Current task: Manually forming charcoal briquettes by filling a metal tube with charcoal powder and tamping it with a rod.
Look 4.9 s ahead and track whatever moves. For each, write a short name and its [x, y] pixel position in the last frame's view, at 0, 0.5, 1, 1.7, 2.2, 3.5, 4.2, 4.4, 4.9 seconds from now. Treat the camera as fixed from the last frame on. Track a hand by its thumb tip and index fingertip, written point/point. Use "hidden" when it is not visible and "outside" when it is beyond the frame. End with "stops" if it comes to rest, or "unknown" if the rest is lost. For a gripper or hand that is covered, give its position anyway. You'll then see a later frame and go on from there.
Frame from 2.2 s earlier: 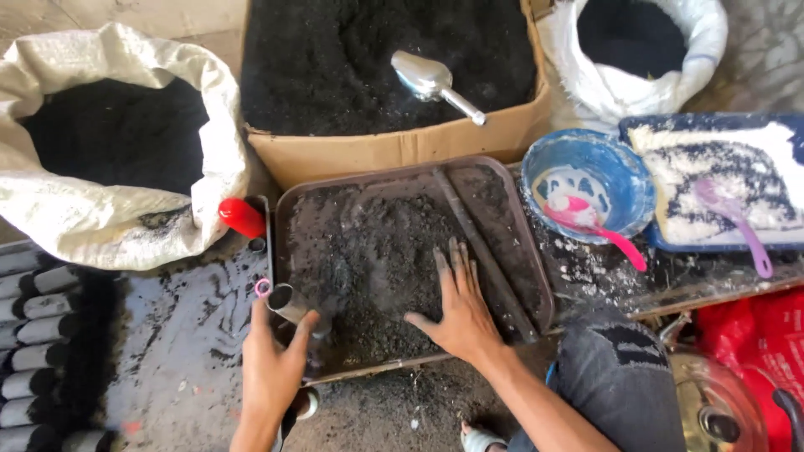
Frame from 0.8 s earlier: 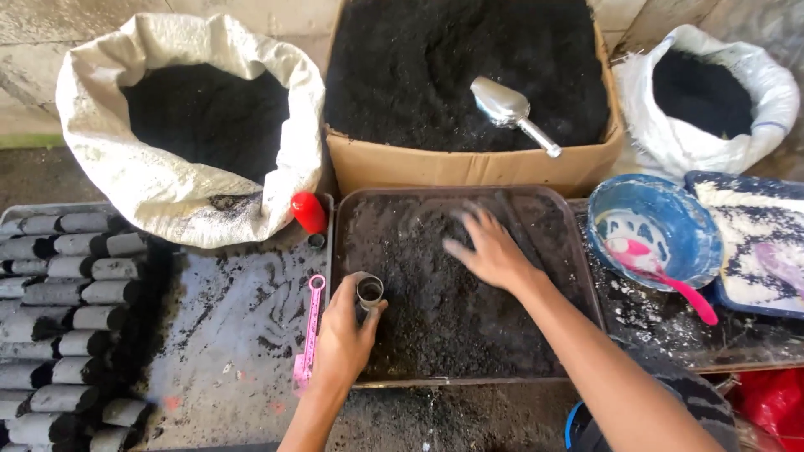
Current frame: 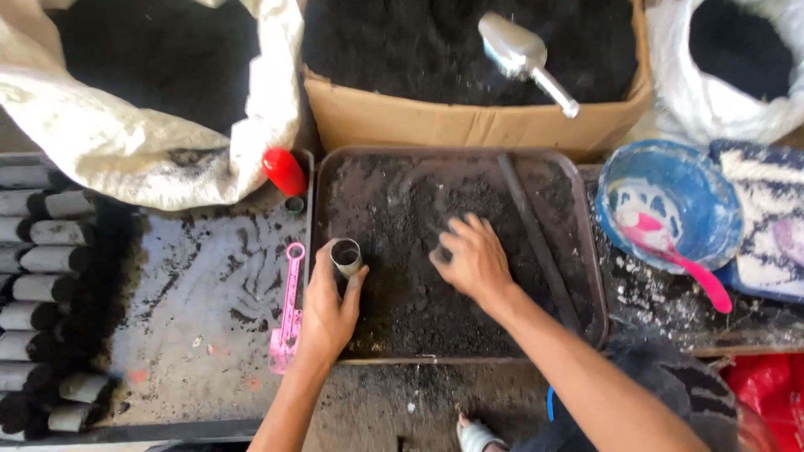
short metal tube mold: [347, 260] [371, 262] [370, 260] [367, 260] [365, 260] [366, 259] [366, 260] [366, 260] [339, 267]
left hand: [369, 268]/[348, 243] [380, 266]/[378, 253] [379, 268]/[383, 257] [379, 269]/[382, 259] [379, 269]/[378, 262] [379, 266]/[379, 256] [378, 268]/[378, 257] [378, 270]/[376, 255] [364, 278]/[355, 259]
right hand: [435, 257]/[442, 246] [428, 234]/[438, 233] [436, 202]/[436, 195] [445, 257]/[449, 236] [432, 241]/[423, 226] [464, 189]/[467, 162] [397, 238]/[412, 230] [394, 230]/[407, 225] [475, 284]/[481, 231]

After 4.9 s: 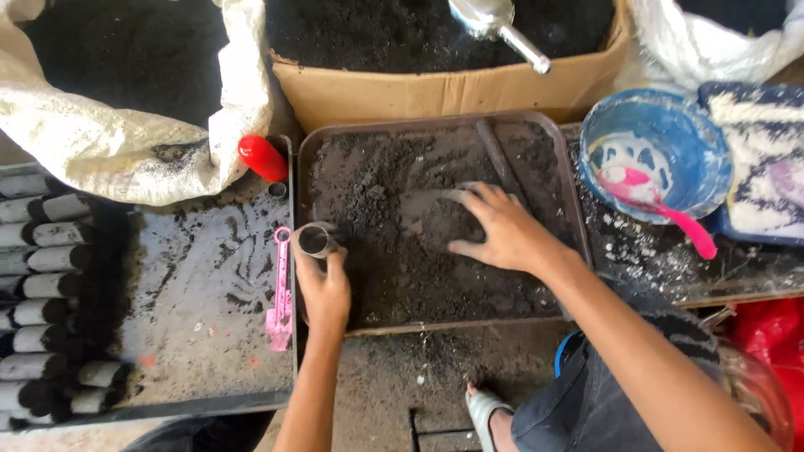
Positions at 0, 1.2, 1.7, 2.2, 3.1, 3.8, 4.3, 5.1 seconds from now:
short metal tube mold: [315, 244] [281, 262] [283, 256] [268, 257] [280, 253] [296, 252] [319, 243] [347, 237]
left hand: [341, 253]/[330, 235] [309, 257]/[292, 247] [316, 250]/[299, 236] [303, 251]/[282, 236] [315, 252]/[298, 237] [326, 251]/[308, 246] [341, 229]/[339, 237] [364, 226]/[358, 235]
right hand: [448, 251]/[454, 200] [396, 210]/[397, 185] [342, 182]/[340, 155] [315, 197]/[303, 172] [402, 212]/[401, 198] [413, 278]/[399, 247] [413, 298]/[393, 261] [412, 278]/[424, 269]

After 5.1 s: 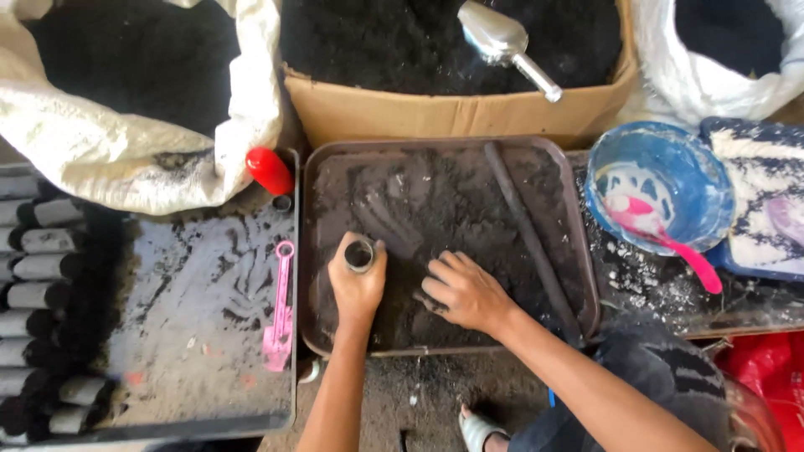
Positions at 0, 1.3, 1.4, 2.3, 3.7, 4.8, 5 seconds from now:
short metal tube mold: [359, 256] [377, 266] stops
left hand: [377, 245]/[371, 254] [394, 253]/[390, 263] [392, 252]/[391, 263] [393, 253]/[389, 264] [394, 257]/[392, 260] [392, 254]/[387, 263] [389, 253]/[387, 261]
right hand: [421, 298]/[434, 289] [439, 261]/[457, 241] [442, 261]/[452, 269] [428, 265]/[429, 218] [390, 287]/[375, 268] [457, 300]/[455, 265] [445, 320]/[442, 293]

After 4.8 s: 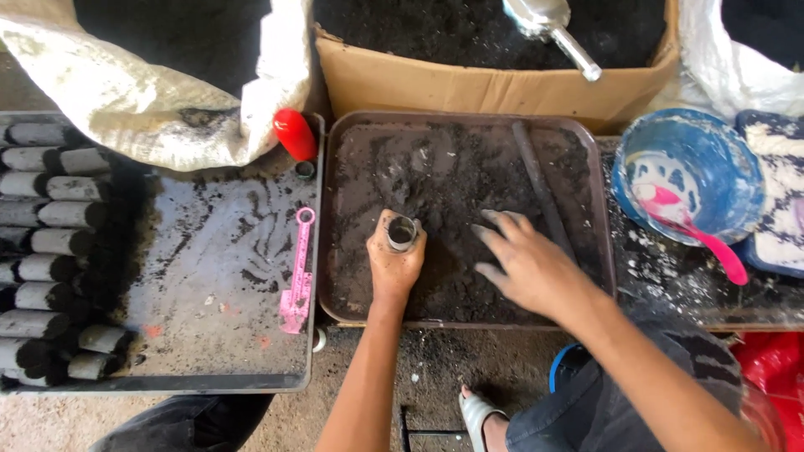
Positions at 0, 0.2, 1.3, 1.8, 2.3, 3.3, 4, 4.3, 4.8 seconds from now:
right hand: [478, 275]/[478, 240] [464, 295]/[461, 269] [514, 244]/[522, 206] [517, 230]/[519, 220] [515, 214]/[503, 207] [506, 235]/[503, 199] [501, 225]/[497, 208] [504, 220]/[506, 208] [441, 223]/[439, 205]

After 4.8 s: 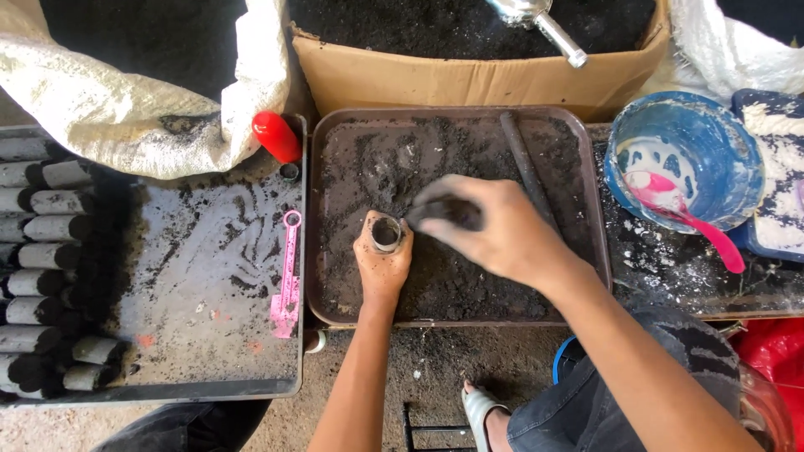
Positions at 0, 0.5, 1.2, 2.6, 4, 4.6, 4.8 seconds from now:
left hand: [400, 220]/[398, 229] [399, 222]/[394, 225] [400, 220]/[396, 228] [400, 221]/[396, 230] [404, 223]/[396, 234] [416, 243]/[396, 235] [400, 224]/[395, 234]
right hand: [418, 221]/[418, 201] [389, 251]/[383, 220] [473, 249]/[475, 230] [507, 280]/[507, 259] [411, 261]/[408, 258] [391, 259]/[405, 253] [425, 211]/[425, 203]

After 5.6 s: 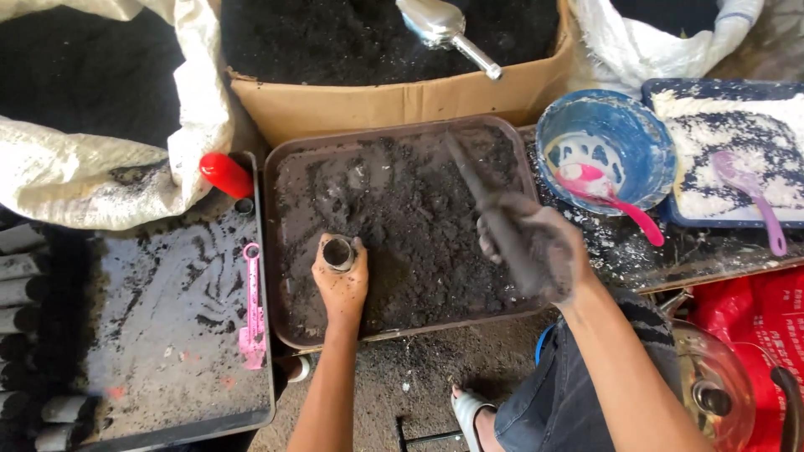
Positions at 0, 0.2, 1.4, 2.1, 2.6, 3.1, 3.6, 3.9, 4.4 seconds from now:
short metal tube mold: [338, 254] [339, 254] [348, 256] [284, 290] [331, 267] [352, 257] [353, 249] stops
long dark tamping rod: [495, 218] [539, 165] [316, 211] [263, 196] [246, 196] [248, 205] [300, 201] [234, 150] [248, 128]
left hand: [352, 238]/[350, 245] [352, 242]/[350, 248] [363, 247]/[352, 253] [292, 125]/[275, 195] [260, 148]/[254, 186] [371, 243]/[364, 257] [373, 238]/[363, 257] [384, 255]/[365, 270] [365, 243]/[358, 260]
right hand: [499, 215]/[479, 206] [488, 164]/[517, 147] [255, 199]/[297, 259] [221, 200]/[285, 237] [259, 186]/[288, 205] [174, 199]/[252, 256] [245, 205]/[289, 238] [192, 165]/[239, 188] [188, 149]/[247, 187]

